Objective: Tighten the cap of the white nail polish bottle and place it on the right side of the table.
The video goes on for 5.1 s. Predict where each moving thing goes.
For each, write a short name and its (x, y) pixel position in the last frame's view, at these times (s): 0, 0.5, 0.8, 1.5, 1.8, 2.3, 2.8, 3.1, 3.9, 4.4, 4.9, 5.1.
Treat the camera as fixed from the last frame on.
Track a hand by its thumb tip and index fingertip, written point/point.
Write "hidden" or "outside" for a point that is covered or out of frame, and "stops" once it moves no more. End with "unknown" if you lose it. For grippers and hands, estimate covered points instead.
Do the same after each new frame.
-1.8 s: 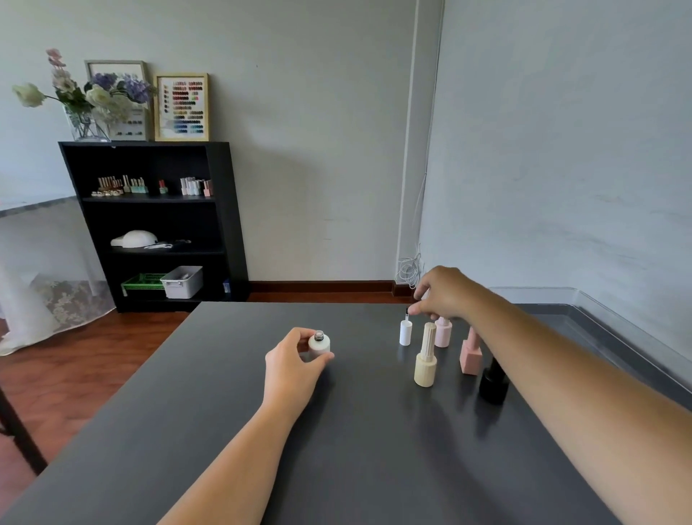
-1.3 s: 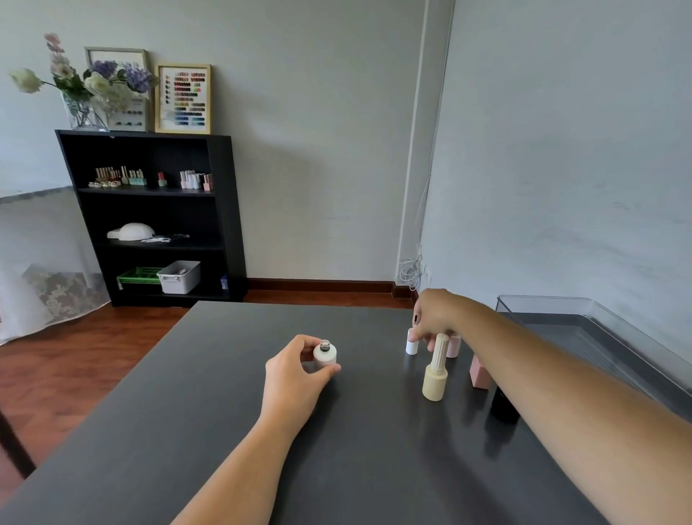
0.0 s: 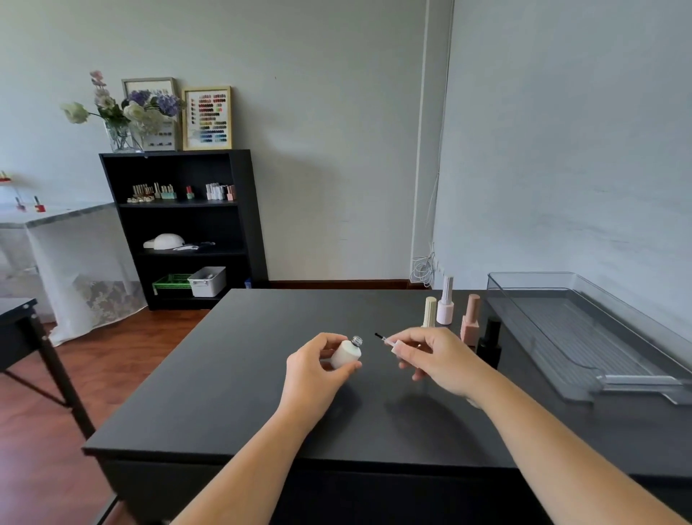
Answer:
white nail polish bottle: (345, 353) (344, 365) (346, 366) (356, 376) (355, 374) (353, 373) (352, 373) (352, 374) (352, 373) (354, 377) (419, 342) (492, 325)
white brush cap: (401, 347) (407, 363) (403, 372) (388, 376) (386, 374) (381, 372) (383, 372) (380, 373) (381, 371) (383, 373) (447, 328) (516, 306)
left hand: (359, 364)/(351, 343) (355, 376)/(355, 351) (355, 378)/(358, 351) (365, 388)/(371, 361) (364, 388)/(368, 359) (364, 386)/(369, 359) (364, 386)/(368, 359) (363, 388)/(368, 359) (362, 387)/(367, 357) (366, 388)/(367, 359) (402, 364)/(407, 327) (434, 343)/(437, 310)
right hand: (394, 345)/(383, 347) (392, 356)/(386, 356) (386, 367)/(381, 367) (379, 377)/(380, 373) (383, 376)/(379, 366) (385, 360)/(385, 383) (377, 370)/(379, 366) (383, 361)/(382, 377) (382, 367)/(380, 371) (385, 367)/(389, 379) (450, 318)/(445, 331) (519, 290)/(517, 303)

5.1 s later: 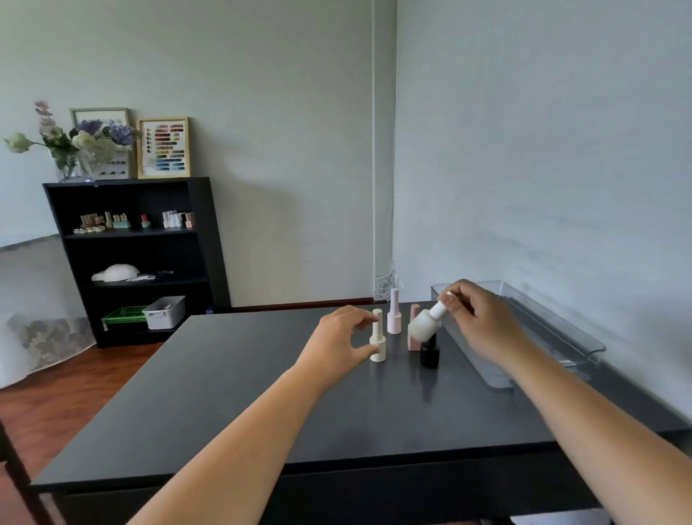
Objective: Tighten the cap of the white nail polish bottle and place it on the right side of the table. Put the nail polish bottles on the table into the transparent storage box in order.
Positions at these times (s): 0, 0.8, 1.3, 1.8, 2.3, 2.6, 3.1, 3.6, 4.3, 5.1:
white nail polish bottle: (423, 326) (502, 304) (499, 280) (497, 297) stops
white brush cap: (440, 308) (513, 286) (503, 266) (499, 284) stops
black nail polish bottle: (429, 352) (444, 310) (478, 272) (482, 289) stops
pale pink round nail polish bottle: (394, 315) (394, 315) (394, 315) (394, 315) (394, 315) (394, 315) (394, 316) (410, 279) (453, 292) (455, 293)
coral square nail polish bottle: (414, 336) (414, 336) (414, 336) (414, 336) (414, 336) (414, 336) (415, 328) (438, 275) (469, 286) (470, 284)
left hand: (378, 346)/(379, 317) (443, 295)/(441, 289) (478, 260)/(478, 257) (484, 278)/(482, 274) (472, 263)/(469, 256) (431, 263)/(426, 254) (400, 299)/(398, 292) (414, 252)/(411, 253) (457, 268)/(456, 269) (455, 273)/(452, 265)
right hand: (442, 295)/(442, 306) (509, 277)/(511, 286) (502, 258)/(499, 264) (494, 277)/(494, 278) (501, 267)/(497, 262) (457, 268)/(455, 267) (412, 310)/(411, 308) (440, 256)/(439, 256) (469, 271)/(463, 273) (485, 271)/(462, 264)

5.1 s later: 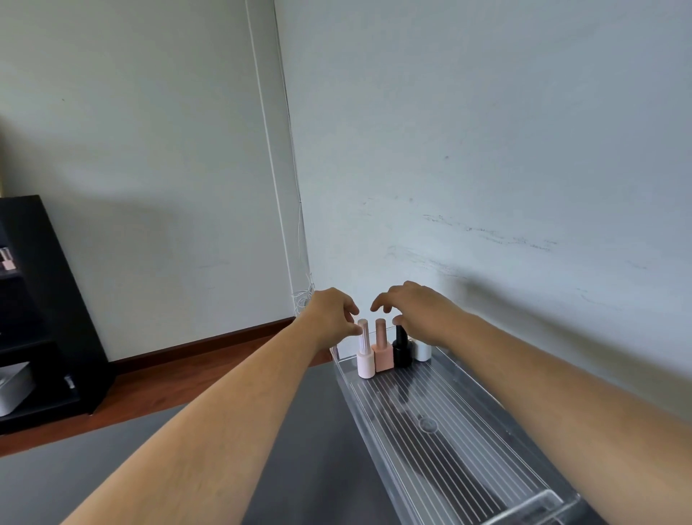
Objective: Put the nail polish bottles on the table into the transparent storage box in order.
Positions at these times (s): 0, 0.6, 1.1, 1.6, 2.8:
cream nail polish bottle: (211, 520) (211, 520) outside (311, 369) (350, 360)
left hand: (360, 327)/(357, 312) (266, 425)/(254, 415) (211, 493)/(218, 486) (300, 337)/(307, 328) (349, 334)/(350, 328)
right hand: (402, 316)/(370, 308) (349, 402)/(352, 381) (353, 430)/(351, 401) (384, 403)/(381, 379) (396, 419)/(397, 377)

